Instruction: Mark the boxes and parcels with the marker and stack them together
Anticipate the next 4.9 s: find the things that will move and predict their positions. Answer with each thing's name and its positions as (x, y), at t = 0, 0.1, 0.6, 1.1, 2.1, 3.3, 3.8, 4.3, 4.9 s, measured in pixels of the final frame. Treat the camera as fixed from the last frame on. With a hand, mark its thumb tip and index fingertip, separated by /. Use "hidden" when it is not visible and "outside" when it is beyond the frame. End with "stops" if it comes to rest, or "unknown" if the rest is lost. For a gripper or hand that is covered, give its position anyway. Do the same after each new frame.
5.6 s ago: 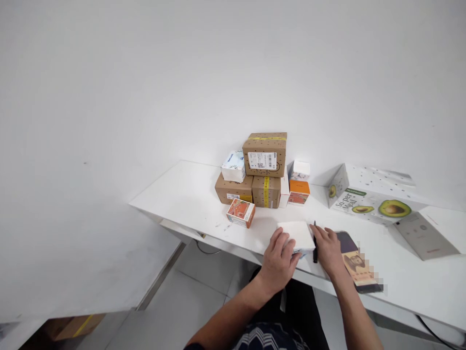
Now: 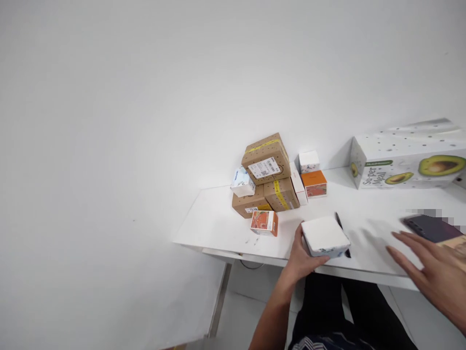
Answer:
black marker pen: (342, 233) (342, 233) (342, 233) (342, 233) (342, 233) (366, 224) (376, 225) (384, 230) (384, 230)
white and blue tissue pack: (325, 237) (323, 232) (296, 212) (289, 212) (293, 213) stops
flat white power bank box: hidden outside outside outside outside (304, 244) (304, 244) (306, 246) (322, 245)
left hand: (330, 260)/(304, 222) (321, 250)/(301, 216) (273, 211)/(276, 201) (271, 223)/(273, 213) (277, 245)/(273, 232) (266, 249)/(251, 234) (239, 246)/(247, 249) (280, 255)/(267, 238) (292, 249)/(282, 230)
right hand: (395, 250)/(389, 235) (375, 251)/(371, 235) (380, 257)/(374, 243) outside outside (366, 230)/(362, 221) (390, 227)/(384, 231) (339, 250)/(343, 240) (353, 250)/(351, 229)

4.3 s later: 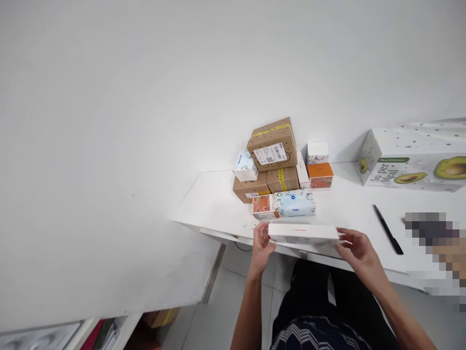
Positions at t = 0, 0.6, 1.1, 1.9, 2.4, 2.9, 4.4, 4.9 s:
black marker pen: (388, 229) (388, 229) (388, 229) (388, 229) (388, 229) (388, 229) (436, 252) outside
flat white power bank box: (304, 235) (321, 236) (326, 238) (334, 235) (328, 235) (334, 232) (331, 233) (337, 237)
left hand: (277, 241)/(266, 224) (290, 237)/(282, 218) (312, 246)/(293, 225) (303, 244)/(296, 228) (293, 247)/(294, 228) (300, 242)/(295, 229) (301, 242)/(289, 223) (307, 234)/(295, 222)
right hand: (337, 243)/(342, 234) (352, 244)/(352, 224) (346, 242)/(360, 223) (354, 244)/(369, 223) (365, 245)/(364, 238) (367, 246)/(372, 232) (427, 246)/(414, 239) outside/(445, 250)

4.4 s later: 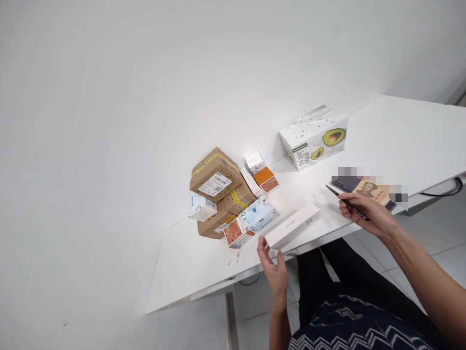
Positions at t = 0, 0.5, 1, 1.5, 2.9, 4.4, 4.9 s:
black marker pen: (347, 202) (372, 205) (305, 219) (298, 220) (322, 201) (311, 197) (311, 197)
smartphone with illustrated case: (366, 190) (366, 190) (366, 190) (366, 190) (366, 190) (317, 259) (305, 249)
flat white power bank box: (293, 227) (301, 226) (295, 224) (294, 219) (300, 221) (293, 221) (293, 221)
left hand: (278, 248)/(262, 237) (279, 238)/(269, 231) (298, 244)/(303, 237) (298, 241)/(301, 235) (295, 239)/(299, 235) unknown
right hand: (346, 198)/(339, 196) (363, 190)/(349, 199) (290, 214)/(291, 225) (284, 218)/(295, 225) (324, 196)/(307, 191) (313, 243)/(296, 252) (305, 234)/(286, 243)

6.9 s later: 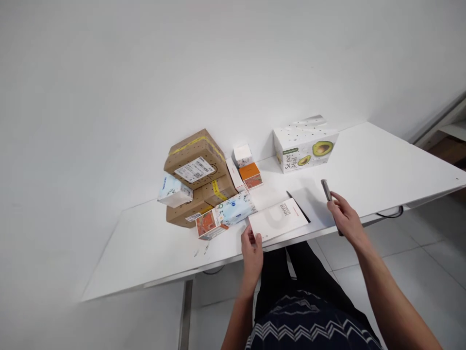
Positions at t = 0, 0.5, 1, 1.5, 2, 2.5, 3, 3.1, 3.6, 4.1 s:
smartphone with illustrated case: (331, 204) (331, 200) (340, 207) stops
flat white power bank box: (278, 221) (278, 223) (279, 232) (290, 218) (247, 146) (229, 164) (231, 168) stops
white avocado-print box: (306, 146) (306, 146) (306, 146) (306, 146) (306, 146) (306, 146) (306, 146) (306, 146) (318, 147) (291, 261)
left hand: (257, 234)/(250, 226) (257, 236)/(250, 226) (257, 248)/(247, 234) (253, 238)/(250, 226) (262, 240)/(269, 236) (262, 241)/(271, 239) (265, 232)/(268, 225) (272, 214)/(269, 204) (294, 170)/(288, 159) (245, 284)/(235, 262)
right hand: (328, 202)/(326, 196) (318, 207)/(322, 202) (307, 227)/(307, 222) (313, 228)/(315, 227) (254, 168)/(261, 168) (234, 181)/(236, 175) (322, 133)/(333, 129) (331, 127)/(341, 128) (352, 144)/(347, 149) (334, 252)/(328, 226)

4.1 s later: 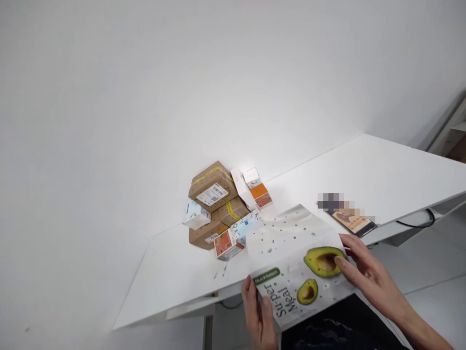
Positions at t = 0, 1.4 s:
white avocado-print box: (300, 267) (295, 254)
left hand: (261, 295)/(252, 275) (261, 280)/(263, 264)

